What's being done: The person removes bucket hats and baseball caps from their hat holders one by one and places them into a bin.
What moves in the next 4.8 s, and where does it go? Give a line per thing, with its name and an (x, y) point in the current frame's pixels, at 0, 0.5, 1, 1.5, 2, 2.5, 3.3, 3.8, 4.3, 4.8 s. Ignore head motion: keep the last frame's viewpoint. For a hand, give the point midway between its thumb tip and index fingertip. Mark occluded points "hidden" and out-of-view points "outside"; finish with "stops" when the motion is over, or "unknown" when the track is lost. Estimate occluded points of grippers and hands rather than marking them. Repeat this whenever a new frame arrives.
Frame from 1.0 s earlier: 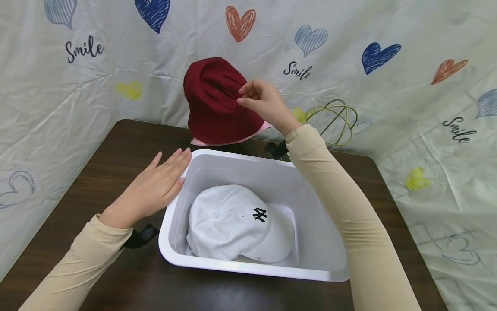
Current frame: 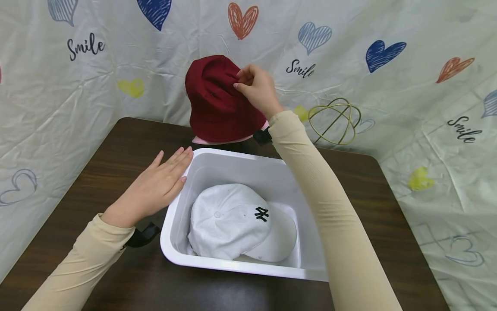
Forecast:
dark red bucket hat: (221, 100) (221, 100) (219, 100) (220, 100) (221, 98) (225, 95) (224, 101) (226, 97) (223, 85) (237, 97)
right hand: (243, 80) (235, 81) (235, 81) (237, 80) (245, 73) (255, 68) (244, 74) (248, 64) (255, 48) (269, 65)

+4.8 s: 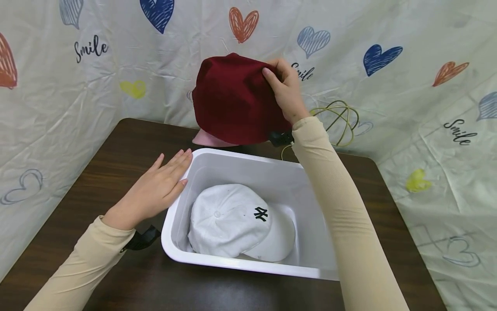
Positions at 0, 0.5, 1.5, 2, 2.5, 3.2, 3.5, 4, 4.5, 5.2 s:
dark red bucket hat: (238, 99) (247, 103) (262, 117) (268, 140) (261, 152) (253, 167) (253, 175) (255, 183) (251, 203) (250, 208)
right hand: (268, 68) (282, 82) (304, 106) (313, 139) (306, 168) (293, 207) (289, 217) (291, 225) (284, 238) (256, 204)

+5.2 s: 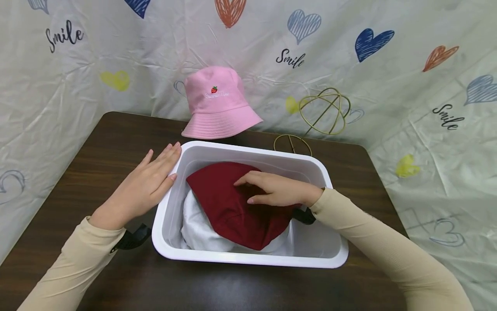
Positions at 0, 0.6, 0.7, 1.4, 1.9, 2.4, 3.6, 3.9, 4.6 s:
right hand: (248, 197) (226, 213) (224, 216) unknown

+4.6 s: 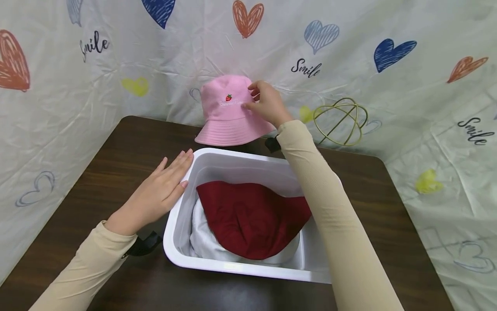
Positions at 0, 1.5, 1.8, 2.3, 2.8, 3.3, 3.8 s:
pink bucket hat with strawberry: (229, 111) (231, 112) (231, 111) (231, 111) (231, 91) (238, 94) (239, 101)
right hand: (252, 97) (255, 91) (256, 87) (254, 87) (263, 68) (273, 71) (259, 80)

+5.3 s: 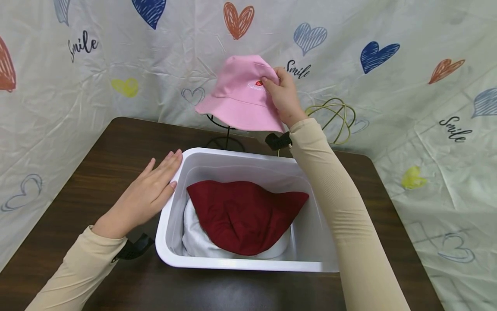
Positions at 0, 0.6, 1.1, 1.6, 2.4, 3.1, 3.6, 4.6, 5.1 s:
pink bucket hat with strawberry: (243, 96) (254, 87) (258, 97) (260, 98) (257, 114) (246, 121) (256, 147) (248, 190) (248, 196)
right hand: (269, 78) (282, 67) (293, 85) (291, 88) (293, 119) (272, 168) (272, 201) (282, 243) (287, 253)

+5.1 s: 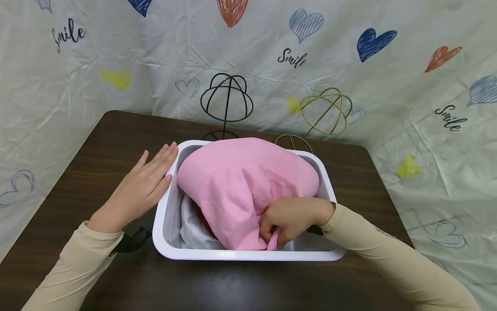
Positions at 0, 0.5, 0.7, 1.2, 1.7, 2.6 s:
pink bucket hat with strawberry: (244, 188) (243, 192) (242, 191) (246, 194) (247, 199) (249, 214)
right hand: (283, 244) (279, 247) (278, 247) (266, 184) (260, 199) (248, 217)

